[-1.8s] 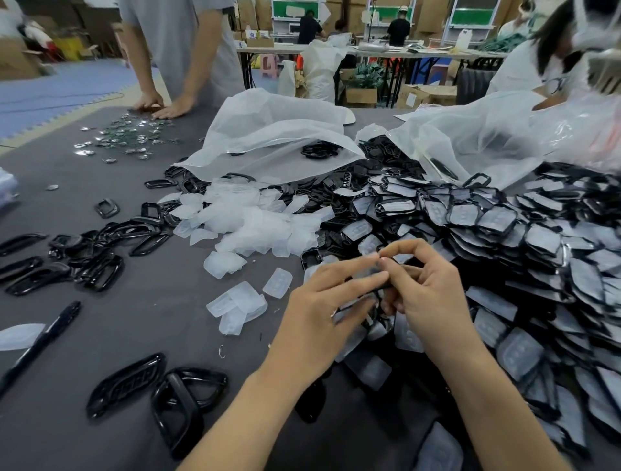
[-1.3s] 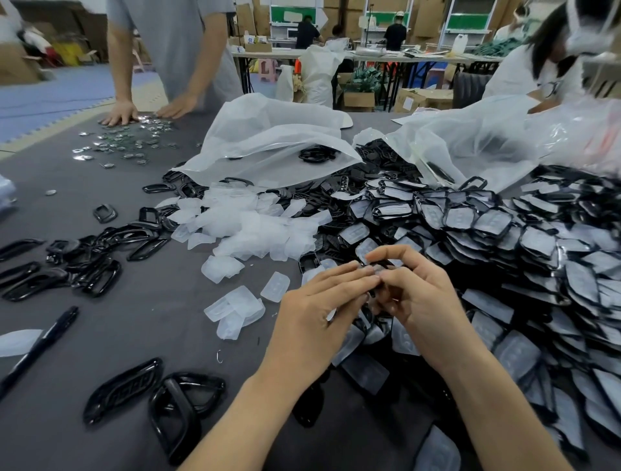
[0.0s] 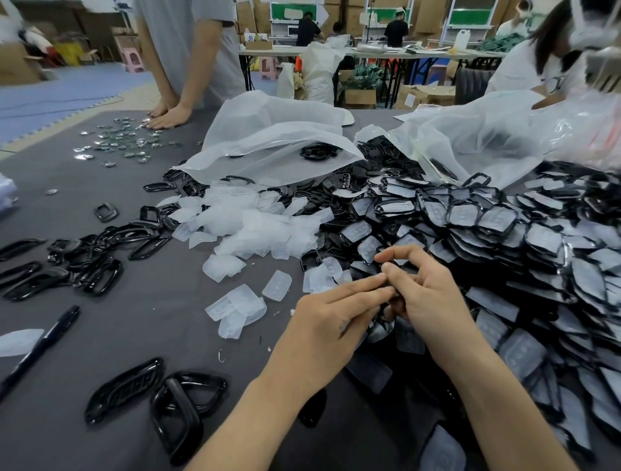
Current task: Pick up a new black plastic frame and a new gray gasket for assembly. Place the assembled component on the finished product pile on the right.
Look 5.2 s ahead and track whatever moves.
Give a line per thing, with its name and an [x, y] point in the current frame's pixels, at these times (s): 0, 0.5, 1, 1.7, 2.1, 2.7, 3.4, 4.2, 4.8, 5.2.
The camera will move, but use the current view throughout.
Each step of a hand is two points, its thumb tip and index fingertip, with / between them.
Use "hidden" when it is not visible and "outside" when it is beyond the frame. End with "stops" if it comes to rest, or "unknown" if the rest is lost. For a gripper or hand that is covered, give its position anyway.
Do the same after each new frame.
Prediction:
black plastic component with gray film: [380, 277] [391, 271] [519, 207] hidden hidden hidden hidden hidden hidden hidden
glossy black plastic frame: [148, 215] [148, 215] [148, 215] [148, 215] [148, 215] [147, 214] [190, 264] [190, 264] [202, 255] [210, 249]
black plastic insert: hidden hidden hidden hidden hidden hidden hidden hidden [346, 273] [361, 248]
left hand: [373, 301]/[388, 281] [372, 294]/[386, 270] [369, 298]/[369, 241] [310, 296]/[316, 266] [298, 296]/[317, 270] [169, 249]/[168, 238] [242, 184]/[245, 191] [328, 223]/[346, 224] [212, 239]/[209, 225] [216, 241]/[212, 216]
right hand: [381, 264]/[375, 262] [386, 248]/[388, 252] [533, 182]/[535, 185] [540, 145]/[535, 149] [320, 286]/[309, 275] [332, 285]/[332, 284] [355, 271]/[340, 264] [354, 246]/[365, 214] [347, 259]/[344, 265] [369, 253]/[373, 248]

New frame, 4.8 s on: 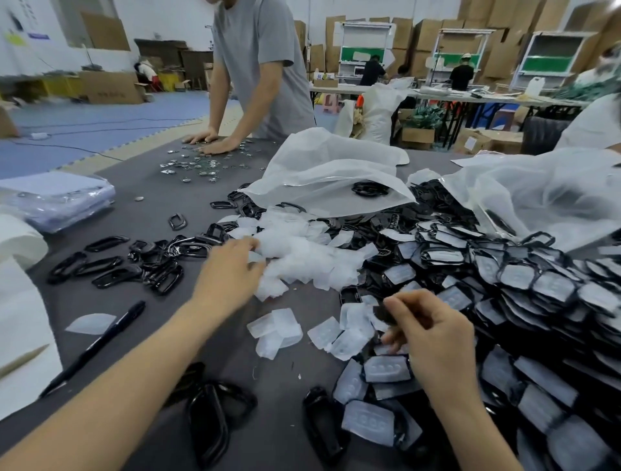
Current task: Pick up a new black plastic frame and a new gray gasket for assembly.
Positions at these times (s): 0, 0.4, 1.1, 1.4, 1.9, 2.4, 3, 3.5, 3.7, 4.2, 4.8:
glossy black plastic frame: [254, 273] [262, 269] [345, 286] [356, 297] [374, 290] [388, 288] stops
black plastic insert: [384, 314] [402, 291] [395, 286] [395, 286] [408, 289] [425, 293] [419, 293] stops
left hand: [262, 259]/[262, 246] [266, 262]/[266, 239] [346, 271]/[354, 293] [352, 274]/[349, 290] [369, 292]/[375, 279] [399, 310]/[392, 265] [392, 308]/[391, 273] [390, 303]/[388, 271] stops
right hand: [387, 300]/[383, 306] [409, 298]/[414, 294] [404, 294]/[403, 280] [406, 295]/[409, 284] [423, 290]/[425, 283] [429, 293]/[436, 280] [421, 291]/[434, 285] [424, 290]/[444, 280] [425, 291]/[442, 281] stops

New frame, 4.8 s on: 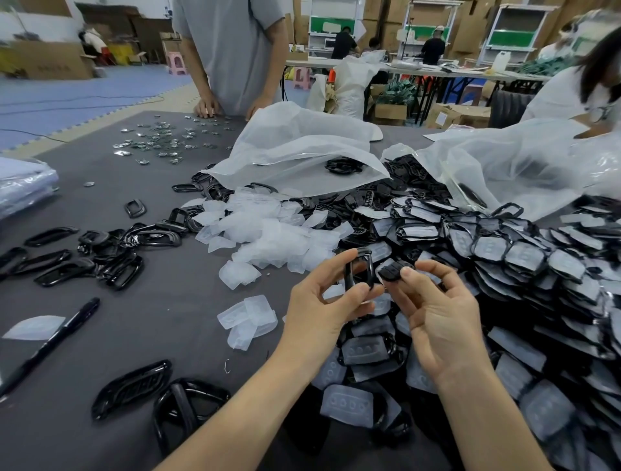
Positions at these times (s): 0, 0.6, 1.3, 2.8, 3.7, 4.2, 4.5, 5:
glossy black plastic frame: [359, 273] [372, 279] [359, 292] [352, 285] [359, 283] [359, 282] [361, 280] [376, 279]
black plastic insert: [395, 271] [381, 282] [366, 292] [355, 285] [361, 283] [362, 282] [365, 280] [376, 279]
left hand: [369, 284]/[361, 250] [377, 298]/[376, 255] [379, 304]/[376, 267] [358, 284]/[365, 281] [360, 283]/[363, 281] [353, 279]/[362, 278] [356, 276]/[370, 275] [352, 270]/[382, 283]
right hand: [401, 268]/[416, 263] [387, 276]/[392, 269] [376, 285]/[370, 277] [368, 285]/[369, 279] [376, 281]/[374, 274] [372, 280]/[378, 269] [380, 273]/[379, 271] [398, 267]/[391, 269]

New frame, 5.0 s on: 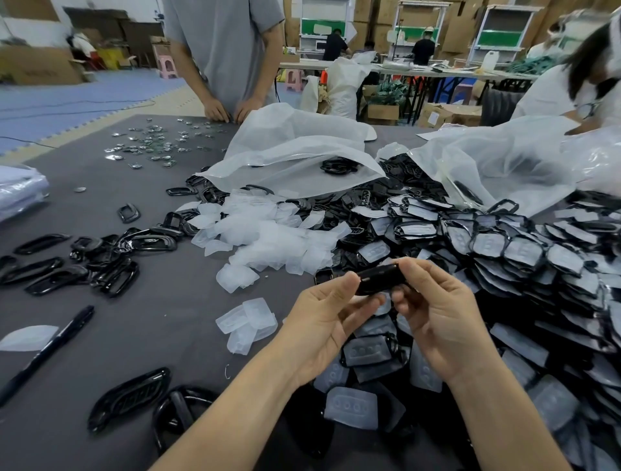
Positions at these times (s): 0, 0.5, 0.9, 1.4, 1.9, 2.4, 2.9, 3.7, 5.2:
glossy black plastic frame: [378, 279] [347, 279] [235, 251] [283, 262] [323, 276] [336, 278] [351, 281] [365, 302] [359, 291]
black plastic insert: [379, 279] [348, 279] [235, 250] [284, 260] [323, 275] [336, 277] hidden hidden hidden
translucent gray gasket film: [259, 313] [259, 313] [287, 292] [325, 265] [353, 271] [382, 269] [353, 289] [363, 300] [359, 293]
left hand: [355, 271]/[384, 283] [341, 277]/[347, 256] [232, 251]/[221, 239] [282, 259]/[276, 246] [321, 275]/[343, 261] [334, 274]/[320, 223] [368, 274]/[351, 232] [375, 292]/[393, 263] [345, 278]/[357, 283]
right hand: [401, 266]/[393, 269] [357, 279]/[358, 263] [258, 314]/[257, 309] [336, 269]/[336, 266] [362, 275]/[359, 271] [390, 254]/[391, 255] [357, 275]/[361, 276] [365, 286]/[380, 274] [371, 272]/[371, 277]

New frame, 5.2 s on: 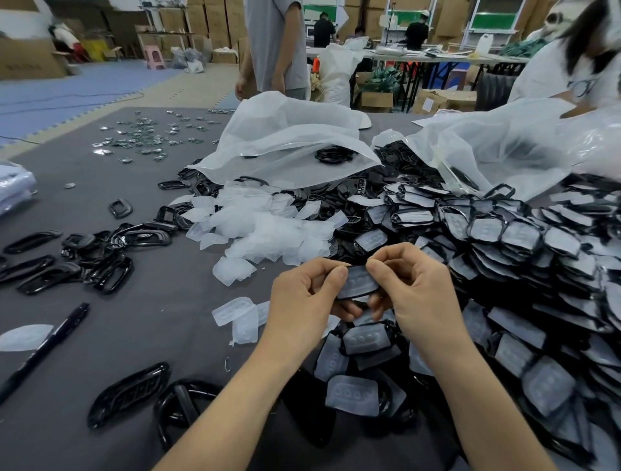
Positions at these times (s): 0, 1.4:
glossy black plastic frame: [357, 281] [610, 205]
translucent gray gasket film: [357, 283] [610, 209]
left hand: [342, 268]/[354, 273] [547, 245]/[597, 215]
right hand: [368, 262]/[368, 266] [613, 187]/[596, 183]

